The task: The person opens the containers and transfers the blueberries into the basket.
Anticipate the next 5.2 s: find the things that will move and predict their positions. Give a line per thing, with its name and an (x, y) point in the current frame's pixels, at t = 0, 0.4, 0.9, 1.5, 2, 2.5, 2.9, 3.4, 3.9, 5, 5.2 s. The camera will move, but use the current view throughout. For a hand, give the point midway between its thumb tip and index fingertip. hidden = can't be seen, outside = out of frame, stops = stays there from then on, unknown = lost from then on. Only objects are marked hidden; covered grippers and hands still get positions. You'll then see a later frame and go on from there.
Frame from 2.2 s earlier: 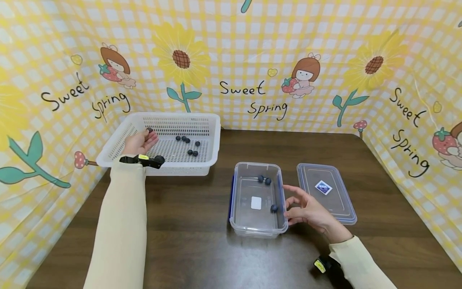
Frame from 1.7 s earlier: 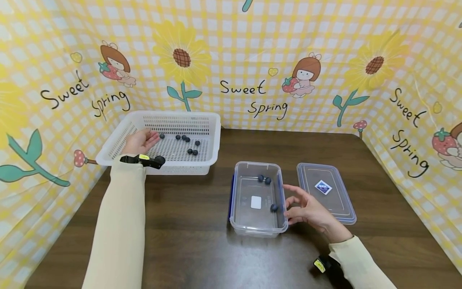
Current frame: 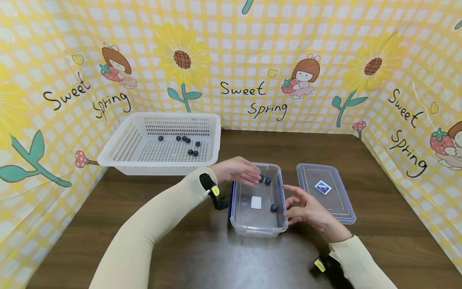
dark blueberry: (274, 208) (274, 208) (274, 214) (275, 216) (277, 208) (275, 196) (271, 183) (261, 165) (245, 147) (166, 136) (157, 134)
left hand: (251, 172) (261, 191) (266, 206) (269, 211) (270, 204) (268, 192) (263, 181) (252, 163) (234, 145) (157, 132) (148, 131)

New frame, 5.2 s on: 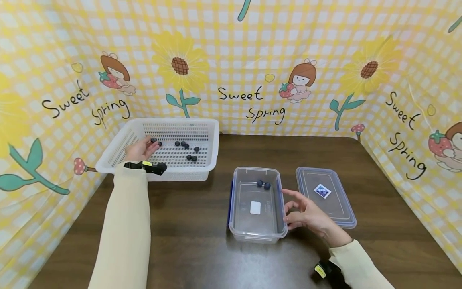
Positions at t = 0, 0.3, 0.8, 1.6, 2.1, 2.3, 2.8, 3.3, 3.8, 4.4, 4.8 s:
dark blueberry: (153, 140) (181, 148) stops
dark blueberry: (260, 184) (260, 184) (260, 184) (260, 184) (260, 184) (260, 184) hidden hidden hidden (272, 193) (272, 181)
left hand: (146, 136) (145, 133) (181, 127) (234, 151) (248, 164) (251, 169) (256, 184) (259, 187) (261, 192) (265, 192) (264, 180)

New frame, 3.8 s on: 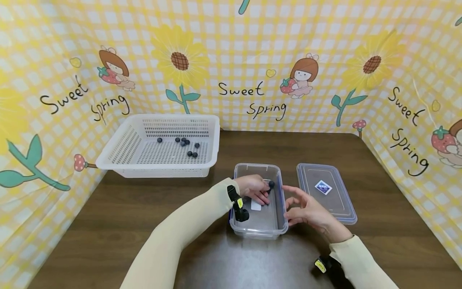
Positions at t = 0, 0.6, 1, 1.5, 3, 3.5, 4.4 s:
dark blueberry: hidden (273, 190) (273, 178) (252, 143) hidden hidden (152, 144)
left hand: (262, 189) (266, 189) (264, 177) (244, 143) (153, 128) (158, 130) (245, 160)

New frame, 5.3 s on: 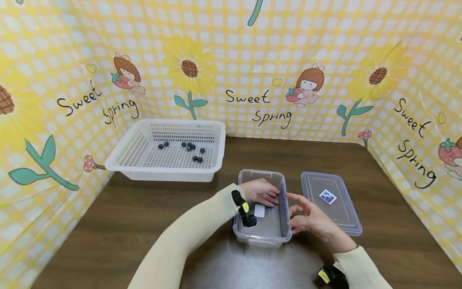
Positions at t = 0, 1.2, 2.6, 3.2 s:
dark blueberry: (277, 193) (274, 176) (200, 135) hidden
left hand: (272, 193) (266, 179) (194, 135) unknown

